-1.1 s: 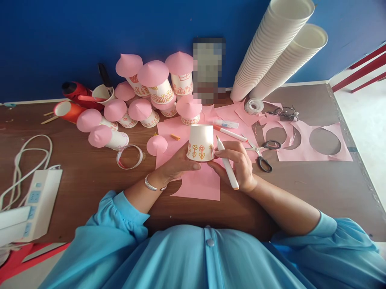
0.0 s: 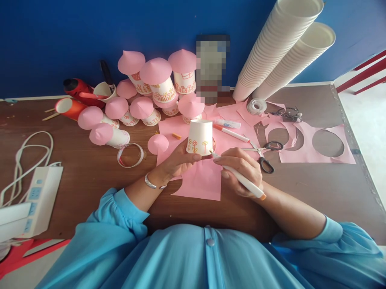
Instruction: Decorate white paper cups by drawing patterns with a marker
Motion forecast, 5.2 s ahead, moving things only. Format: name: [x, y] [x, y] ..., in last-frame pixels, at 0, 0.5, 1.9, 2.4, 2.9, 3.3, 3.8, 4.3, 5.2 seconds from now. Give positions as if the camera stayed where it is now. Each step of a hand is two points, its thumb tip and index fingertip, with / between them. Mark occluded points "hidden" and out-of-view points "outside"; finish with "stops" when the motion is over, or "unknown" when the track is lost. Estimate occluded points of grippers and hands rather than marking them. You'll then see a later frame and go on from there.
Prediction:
white marker with orange end: [239, 177] [235, 176] [236, 177] [235, 177] [236, 178] [240, 173] [234, 174] [237, 168] [236, 173]
left hand: [203, 156]/[209, 142] [203, 158]/[209, 142] [204, 158]/[209, 143] [204, 161]/[209, 144] [204, 159]/[210, 144] [203, 156]/[209, 140] [205, 164]/[209, 145] [195, 151]/[200, 134] [204, 159]/[208, 144]
right hand: [224, 172]/[215, 162] [219, 167]/[216, 165] [221, 167]/[217, 165] [219, 167]/[216, 165] [220, 168]/[217, 168] [223, 168]/[222, 161] [218, 172]/[216, 162] [219, 163]/[217, 159] [217, 168]/[216, 162]

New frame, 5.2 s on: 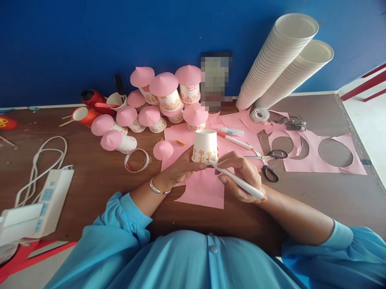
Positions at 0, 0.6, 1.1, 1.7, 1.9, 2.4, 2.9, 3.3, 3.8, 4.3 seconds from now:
white marker with orange end: [239, 181] [239, 182] [240, 180] [239, 183] [240, 183] [240, 182] [240, 184] [241, 184] [244, 175] [237, 180]

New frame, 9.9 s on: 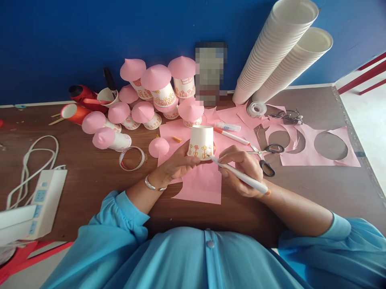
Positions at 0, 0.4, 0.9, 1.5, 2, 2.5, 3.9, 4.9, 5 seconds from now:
white paper cup with flower drawings: [201, 143] [203, 144] [201, 142] [201, 143] [201, 142] [199, 141] [194, 139] [198, 143] [198, 143]
white marker with orange end: [241, 175] [237, 175] [237, 183] [235, 184] [235, 184] [239, 181] [239, 177] stops
left hand: [202, 160]/[208, 145] [202, 164]/[207, 147] [201, 162]/[205, 147] [204, 163]/[208, 147] [203, 162]/[206, 148] [197, 158]/[203, 144] [185, 153]/[201, 139] [193, 159]/[205, 146] [193, 159]/[206, 146]
right hand: [222, 169]/[221, 167] [219, 172]/[218, 167] [218, 174]/[216, 172] [217, 173]/[215, 173] [217, 172]/[215, 171] [220, 168]/[219, 168] [221, 166]/[219, 163] stops

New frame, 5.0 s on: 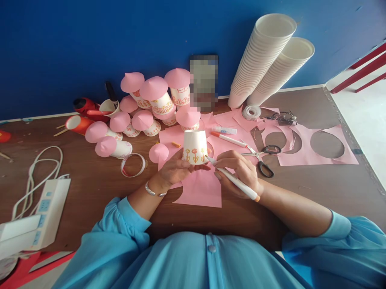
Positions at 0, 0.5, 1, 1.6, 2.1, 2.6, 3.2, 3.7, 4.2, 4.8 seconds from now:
white paper cup with flower drawings: [195, 148] [198, 149] [200, 150] [201, 151] [202, 151] [201, 151] [201, 151] [201, 151] [203, 152] [204, 153]
left hand: [191, 164]/[203, 150] [194, 162]/[202, 151] [200, 170]/[207, 155] [203, 169]/[208, 154] [204, 170]/[210, 154] [204, 169]/[210, 155] [203, 169]/[208, 159] [203, 169]/[209, 155] [207, 170]/[209, 154] [209, 173]/[210, 155]
right hand: [217, 170]/[214, 167] [218, 172]/[215, 169] [215, 177]/[212, 174] [214, 174]/[213, 175] [214, 173]/[213, 174] [215, 169]/[214, 171] [218, 170]/[215, 172] [217, 171]/[215, 173] [216, 172]/[212, 173] [214, 173]/[211, 173]

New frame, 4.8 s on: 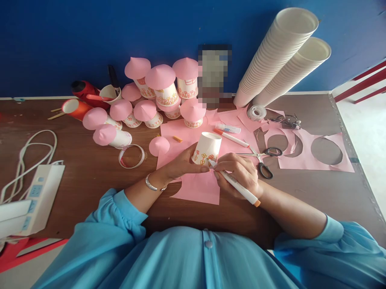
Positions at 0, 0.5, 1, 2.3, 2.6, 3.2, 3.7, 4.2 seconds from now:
left hand: [212, 170]/[213, 152] [207, 163]/[210, 149] [207, 167]/[211, 148] [207, 165]/[211, 149] [206, 165]/[210, 151] [209, 167]/[210, 150] [211, 170]/[210, 150] [207, 164]/[210, 147]

